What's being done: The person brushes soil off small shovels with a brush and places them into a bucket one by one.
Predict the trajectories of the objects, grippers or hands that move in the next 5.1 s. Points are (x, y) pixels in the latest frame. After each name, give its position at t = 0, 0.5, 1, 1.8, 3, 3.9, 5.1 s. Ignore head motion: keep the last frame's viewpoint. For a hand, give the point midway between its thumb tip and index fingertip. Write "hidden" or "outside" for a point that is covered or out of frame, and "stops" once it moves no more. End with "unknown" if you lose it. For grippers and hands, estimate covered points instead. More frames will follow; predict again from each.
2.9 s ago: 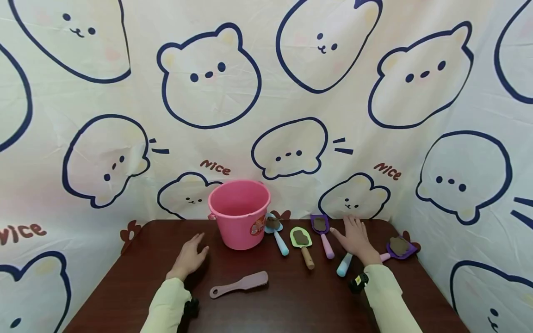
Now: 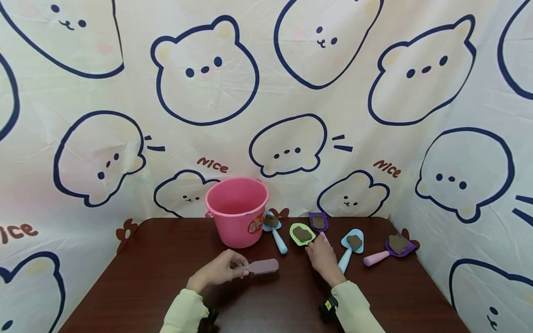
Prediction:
mauve plastic brush: (253, 268) (262, 249) (271, 241) (278, 241) (262, 242) (254, 238) (267, 244)
green shovel with wooden handle: (306, 240) (301, 238) (291, 244) (284, 249) stops
flat brown clump of soil: (302, 234) (295, 232) (286, 234) (270, 237) (263, 236) (269, 241) (263, 233)
left hand: (244, 272) (254, 256) (263, 246) (268, 246) (254, 248) (245, 245) (258, 249)
right hand: (304, 249) (302, 247) (292, 250) (284, 252) stops

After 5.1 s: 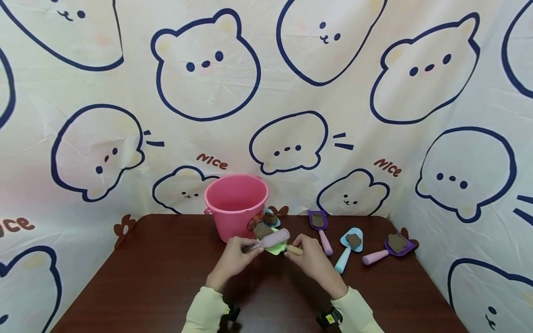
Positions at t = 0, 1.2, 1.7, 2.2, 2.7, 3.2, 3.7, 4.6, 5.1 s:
mauve plastic brush: (266, 241) (252, 237) (252, 234) (273, 241) (264, 239) (256, 238) (253, 236) (272, 239) (273, 242)
flat brown clump of soil: (262, 230) (256, 225) (259, 235) (262, 245) (266, 255) stops
left hand: (257, 247) (242, 244) (244, 240) (263, 247) (255, 245) (249, 243) (243, 243) (261, 245) (263, 247)

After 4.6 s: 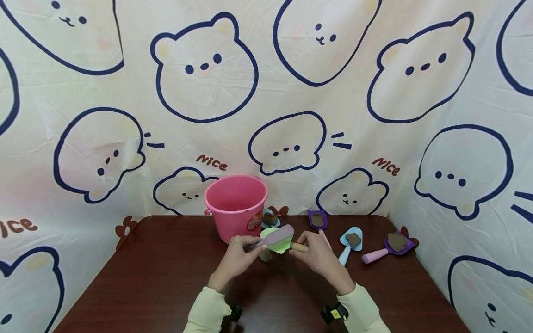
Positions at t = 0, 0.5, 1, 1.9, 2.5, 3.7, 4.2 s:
mauve plastic brush: (272, 239) (272, 241) (266, 240) (255, 238) (253, 235) (265, 237) (269, 239)
left hand: (260, 244) (262, 246) (258, 246) (245, 244) (243, 241) (256, 242) (260, 244)

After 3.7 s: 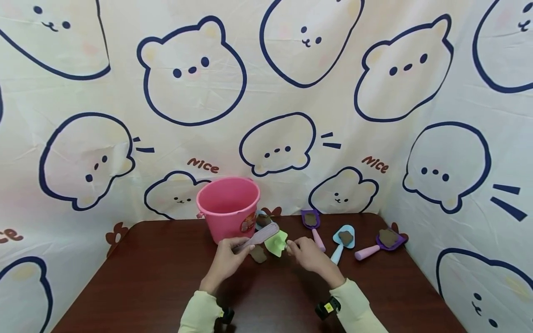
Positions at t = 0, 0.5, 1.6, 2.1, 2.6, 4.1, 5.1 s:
mauve plastic brush: (257, 238) (261, 239) (266, 240) (260, 238) (254, 237) (270, 240) (258, 238)
left hand: (248, 244) (253, 245) (255, 247) (251, 245) (246, 244) (260, 248) (250, 245)
right hand: (286, 250) (280, 257) (279, 251) stops

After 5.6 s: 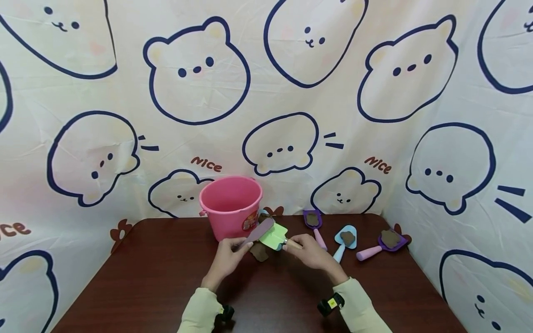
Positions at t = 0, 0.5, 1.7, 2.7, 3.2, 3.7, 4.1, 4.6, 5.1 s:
mauve plastic brush: (255, 234) (251, 232) (270, 238) (264, 236) (256, 234) (251, 230) (254, 231) (271, 236) (271, 236)
left hand: (247, 243) (243, 241) (260, 245) (256, 244) (249, 241) (244, 240) (247, 240) (263, 243) (263, 244)

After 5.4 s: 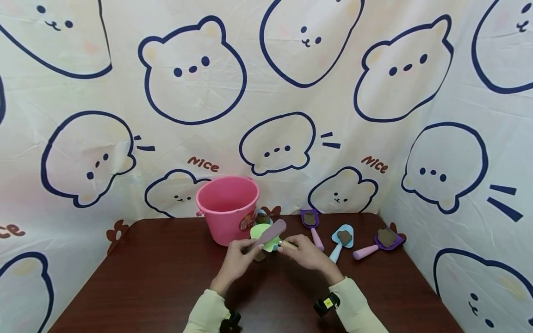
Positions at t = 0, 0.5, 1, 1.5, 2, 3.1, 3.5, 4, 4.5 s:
mauve plastic brush: (266, 236) (259, 235) (252, 232) (250, 231) (259, 234) (257, 235) (248, 233) (243, 232) (243, 236)
green shovel with wooden handle: (274, 241) (275, 241) (276, 240) (276, 240) (276, 240) (277, 239) (279, 237) (287, 228) (278, 202)
left hand: (258, 244) (252, 242) (245, 241) (243, 240) (251, 242) (249, 243) (240, 241) (236, 240) (234, 244)
right hand: (274, 251) (275, 252) (276, 250) (277, 250) (275, 251) (278, 250) (280, 249) (288, 241) (282, 215)

